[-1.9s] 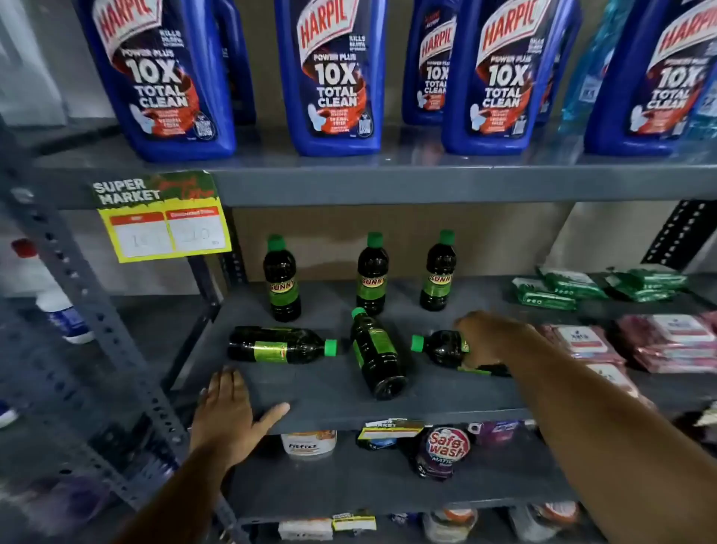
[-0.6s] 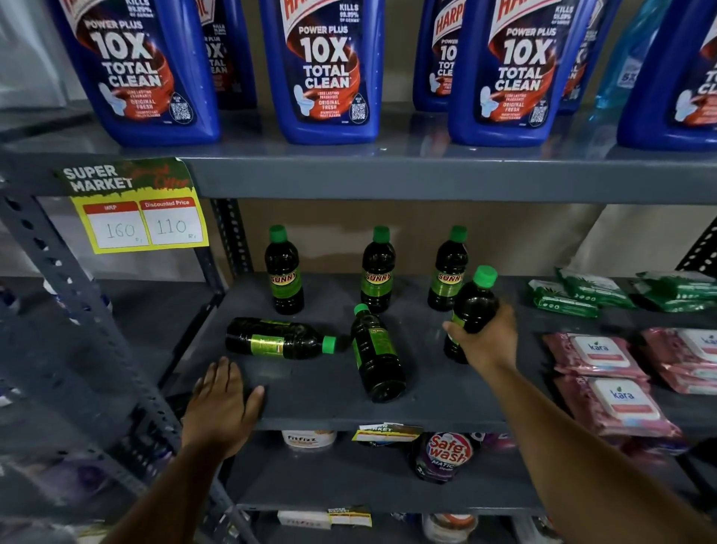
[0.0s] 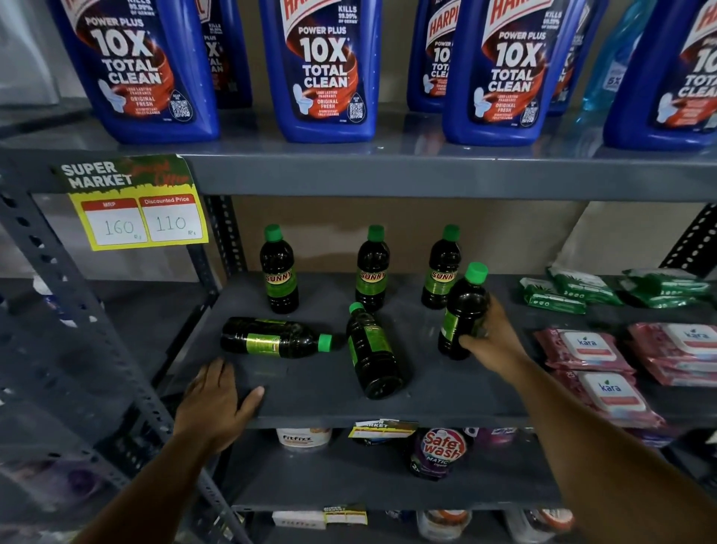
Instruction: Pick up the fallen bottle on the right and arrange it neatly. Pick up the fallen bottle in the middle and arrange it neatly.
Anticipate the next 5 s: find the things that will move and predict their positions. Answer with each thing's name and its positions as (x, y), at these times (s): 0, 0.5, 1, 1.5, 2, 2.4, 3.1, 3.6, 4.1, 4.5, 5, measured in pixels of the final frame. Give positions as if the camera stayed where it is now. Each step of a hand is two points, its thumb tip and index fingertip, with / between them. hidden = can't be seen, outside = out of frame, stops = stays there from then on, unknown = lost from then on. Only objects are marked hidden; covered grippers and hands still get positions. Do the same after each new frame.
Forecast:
dark Sunny bottle with green cap: (373, 352) (373, 352) (373, 352) (373, 352) (373, 352) (373, 351) (383, 318) (384, 316) (384, 317) (383, 316) (380, 314)
right hand: (458, 342)/(473, 296) (444, 346)/(464, 322) (439, 346)/(465, 329) (436, 346)/(468, 325) (367, 350)/(389, 328) (351, 360)/(377, 344) (370, 350)/(390, 306) (367, 346)/(389, 311) (367, 357)/(382, 336) (362, 357)/(390, 332) (357, 358)/(390, 331)

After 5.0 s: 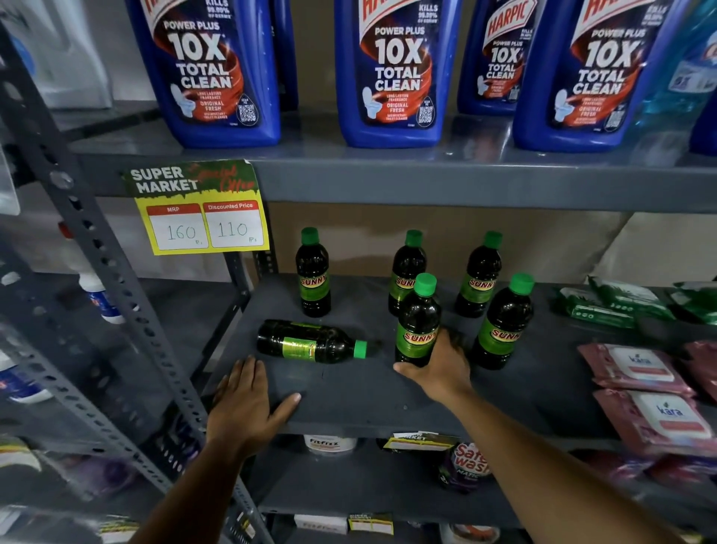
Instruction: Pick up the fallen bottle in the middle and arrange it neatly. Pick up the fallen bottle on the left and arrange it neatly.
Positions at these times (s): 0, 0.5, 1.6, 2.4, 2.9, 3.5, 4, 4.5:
dark Sunny bottle with green cap: (503, 323) (503, 323) (503, 323) (503, 323) (503, 323) (499, 320) (509, 338) (526, 370)
dark Sunny bottle with green cap: (308, 342) (308, 342) (285, 314) stops
right hand: (393, 366)/(427, 340) (337, 387)/(341, 347) (288, 318)/(279, 261) (282, 338)/(289, 287) (463, 374)/(487, 362) (475, 354)/(504, 321) (485, 375)/(510, 350) (499, 414)/(516, 377)

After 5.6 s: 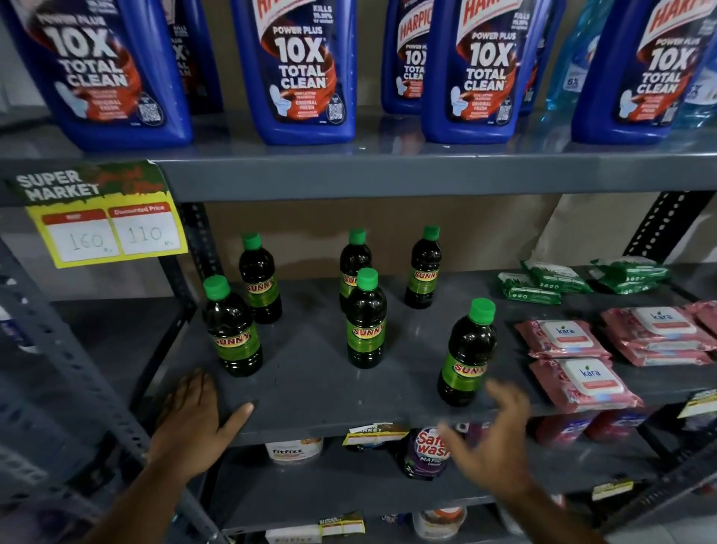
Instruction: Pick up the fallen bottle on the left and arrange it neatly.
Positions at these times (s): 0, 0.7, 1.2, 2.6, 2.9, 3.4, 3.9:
dark Sunny bottle with green cap: (365, 320) (365, 330) (369, 356) stops
dark Sunny bottle with green cap: (232, 329) (232, 329) (232, 329) (238, 343) (237, 365) (236, 371) (236, 371)
left hand: (246, 402)/(204, 371) (234, 397)/(204, 372) (225, 396)/(202, 374) (209, 389)/(203, 364) (209, 402)/(205, 365) stops
right hand: (437, 420)/(474, 379) (347, 368)/(367, 330) (351, 401)/(368, 356) (223, 365)/(243, 319) (219, 390)/(241, 335) (220, 401)/(243, 343) (225, 404)/(245, 350)

